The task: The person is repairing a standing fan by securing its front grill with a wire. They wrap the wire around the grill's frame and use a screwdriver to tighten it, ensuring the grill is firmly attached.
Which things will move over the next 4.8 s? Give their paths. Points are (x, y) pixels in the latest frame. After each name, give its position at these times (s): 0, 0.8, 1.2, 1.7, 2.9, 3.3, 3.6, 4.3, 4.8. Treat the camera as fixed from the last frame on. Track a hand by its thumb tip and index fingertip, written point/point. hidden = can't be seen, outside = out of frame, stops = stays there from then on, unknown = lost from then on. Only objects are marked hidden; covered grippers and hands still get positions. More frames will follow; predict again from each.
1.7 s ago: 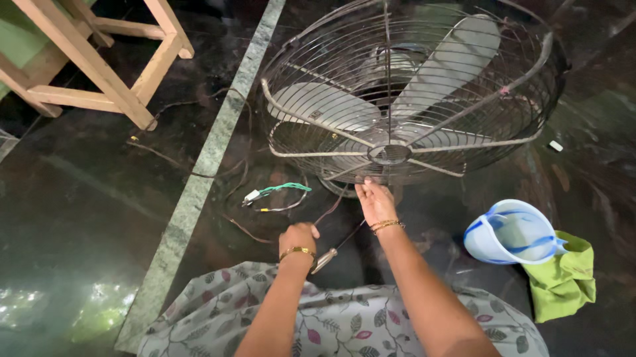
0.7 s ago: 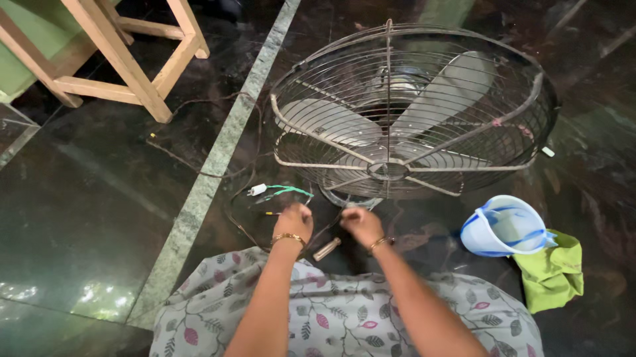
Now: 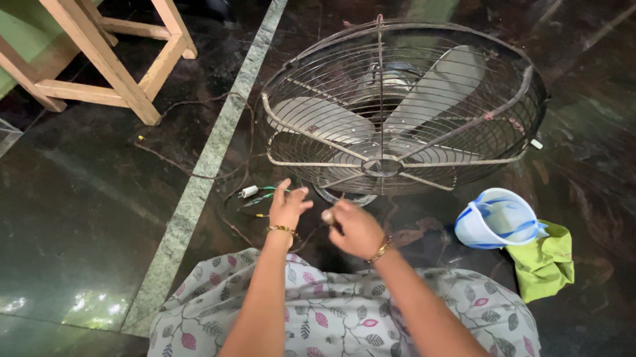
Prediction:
screwdriver with red shaft: (332, 218) (370, 156) (377, 152) (377, 140) (350, 161) (352, 161) (347, 172) (340, 170) (342, 165)
left hand: (299, 191)/(290, 181) (289, 181)/(271, 158) (304, 178)/(280, 143) (290, 106)/(269, 64) (279, 69)/(285, 56) (282, 68)/(285, 58) (282, 67)/(284, 57) (279, 61)/(283, 55) (280, 62)/(281, 50)
right hand: (333, 229)/(333, 221) (396, 191)/(424, 187) (398, 190)/(413, 174) (392, 168)/(402, 142) (367, 196)/(364, 183) (360, 192)/(357, 166) (346, 198)/(341, 172) (345, 202)/(335, 186) (347, 195)/(336, 176)

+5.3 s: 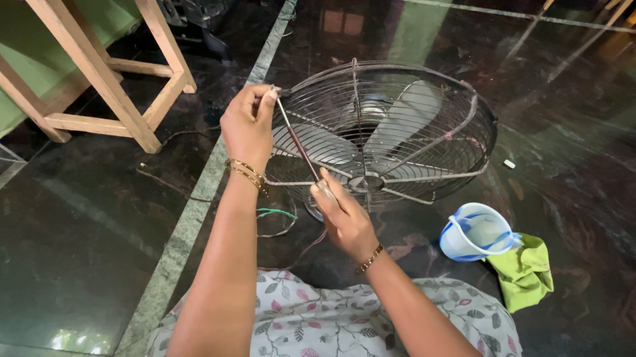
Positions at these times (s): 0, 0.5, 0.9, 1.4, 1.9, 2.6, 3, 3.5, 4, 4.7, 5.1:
screwdriver with red shaft: (312, 171) (317, 227) (320, 245) (315, 265) stops
left hand: (272, 95)/(270, 94) (274, 95)/(275, 89) (274, 93)/(277, 93) (277, 94)/(279, 94) (277, 97)/(281, 98) (273, 102)/(277, 94) (275, 109)/(277, 104) (273, 114)/(275, 105) (276, 117)/(273, 107) (282, 119)/(268, 104) (276, 101)/(272, 103)
right hand: (322, 202)/(315, 188) (332, 252)/(327, 234) (335, 260)/(328, 246) (322, 248)/(317, 240) (299, 102)/(304, 94) (280, 109)/(292, 98) (285, 99)/(290, 102) (279, 106)/(287, 104) (279, 101)/(284, 101) (357, 115)/(374, 80) (348, 89)/(354, 74)

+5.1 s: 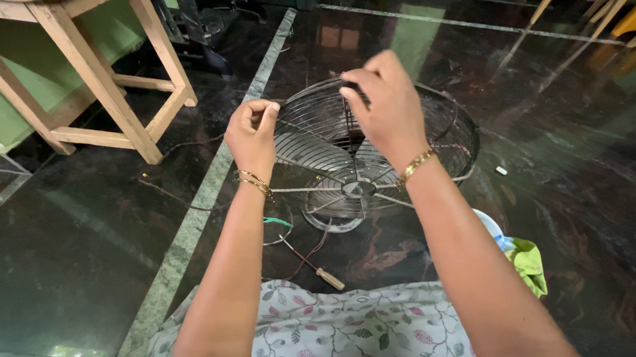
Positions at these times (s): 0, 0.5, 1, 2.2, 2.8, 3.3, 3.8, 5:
metal fan with wire grill: (359, 147) (360, 149) (356, 149) (344, 145) stops
left hand: (274, 105)/(271, 107) (273, 105)/(273, 106) (276, 115)/(261, 100) (323, 148)/(295, 77) (413, 178)/(428, 112) (413, 180)/(425, 116) (410, 182)/(424, 115) (410, 180)/(418, 128)
right hand: (342, 93)/(347, 78) (319, 108)/(328, 93) (329, 125)/(330, 95) (451, 135)/(453, 147) (447, 139)/(446, 142) (461, 146)/(456, 144) (462, 153)/(456, 141) (455, 153)/(446, 149)

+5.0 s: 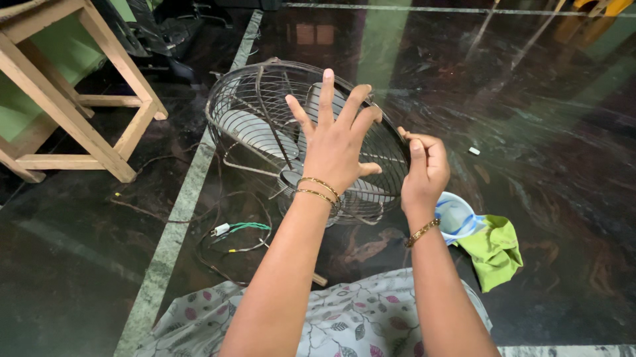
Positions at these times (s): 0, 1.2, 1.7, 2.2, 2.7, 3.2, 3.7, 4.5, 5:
metal fan with wire grill: (309, 143) (311, 140) (320, 138) (326, 138) (331, 141) (331, 140) (324, 138) stops
left hand: (375, 173)/(376, 121) (366, 181)/(380, 120) (329, 220)/(323, 164) (321, 252)/(302, 206) (310, 237)/(274, 204) (313, 234)/(280, 197) (315, 233)/(285, 198) (347, 254)/(324, 211) (348, 256)/(323, 210)
right hand: (417, 142)/(409, 139) (408, 139)/(407, 130) (370, 192)/(401, 170) (391, 198)/(418, 174) (410, 204)/(427, 188) (399, 209)/(405, 193) (390, 215)/(394, 209) (370, 223)/(375, 216) (376, 218)/(377, 214)

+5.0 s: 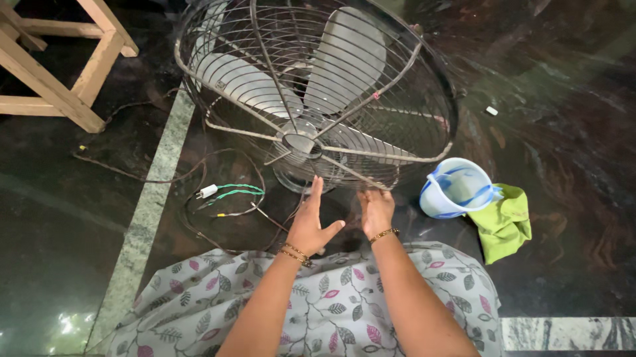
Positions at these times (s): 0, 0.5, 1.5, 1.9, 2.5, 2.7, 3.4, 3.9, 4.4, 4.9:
metal fan with wire grill: (316, 94) (319, 95) (311, 92) (297, 94) (299, 92) (293, 91) (304, 101) (295, 103) (292, 107) (292, 108)
screwdriver with red shaft: (283, 228) (283, 228) (283, 228) (283, 228) (283, 228) (283, 228) (279, 224) (346, 226) (367, 209) (370, 202)
left hand: (342, 226)/(315, 176) (341, 227)/(316, 178) (347, 191)/(341, 190) (329, 181)/(343, 175) (336, 179)/(348, 174) (324, 179)/(338, 175) (296, 181)/(312, 179) (274, 183)/(283, 192) (276, 194)/(282, 186) (284, 202)/(283, 189)
right hand: (371, 184)/(372, 180) (373, 182)/(377, 178) (379, 182)/(376, 179) (371, 181)/(367, 178) (370, 183)/(368, 180) (366, 193)/(365, 186) (299, 248)/(299, 237) (351, 228)/(349, 223) (362, 211)/(363, 206) (362, 202)/(363, 200)

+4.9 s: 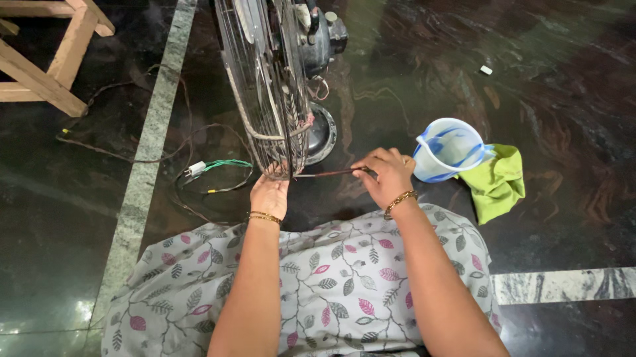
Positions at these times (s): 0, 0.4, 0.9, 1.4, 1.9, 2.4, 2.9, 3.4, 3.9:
metal fan with wire grill: (278, 79) (283, 78) (287, 79) (288, 81) (287, 82) (286, 80) (290, 77) stops
screwdriver with red shaft: (352, 171) (347, 170) (353, 171) (351, 171) (344, 173) (341, 174) (361, 169) (361, 159) (358, 165)
left hand: (277, 178)/(275, 164) (280, 174)/(276, 165) (285, 174)/(284, 167) (284, 171)/(283, 167) (282, 173)/(282, 167) (282, 174)/(281, 167) (291, 172)/(292, 168) stops
right hand: (354, 173)/(355, 171) (352, 170)/(353, 170) (360, 169)/(361, 171) (358, 169)/(359, 169) (352, 170)/(356, 170) (349, 174)/(353, 173) (322, 172)/(322, 171) (332, 167)/(324, 170) (325, 171)/(321, 174)

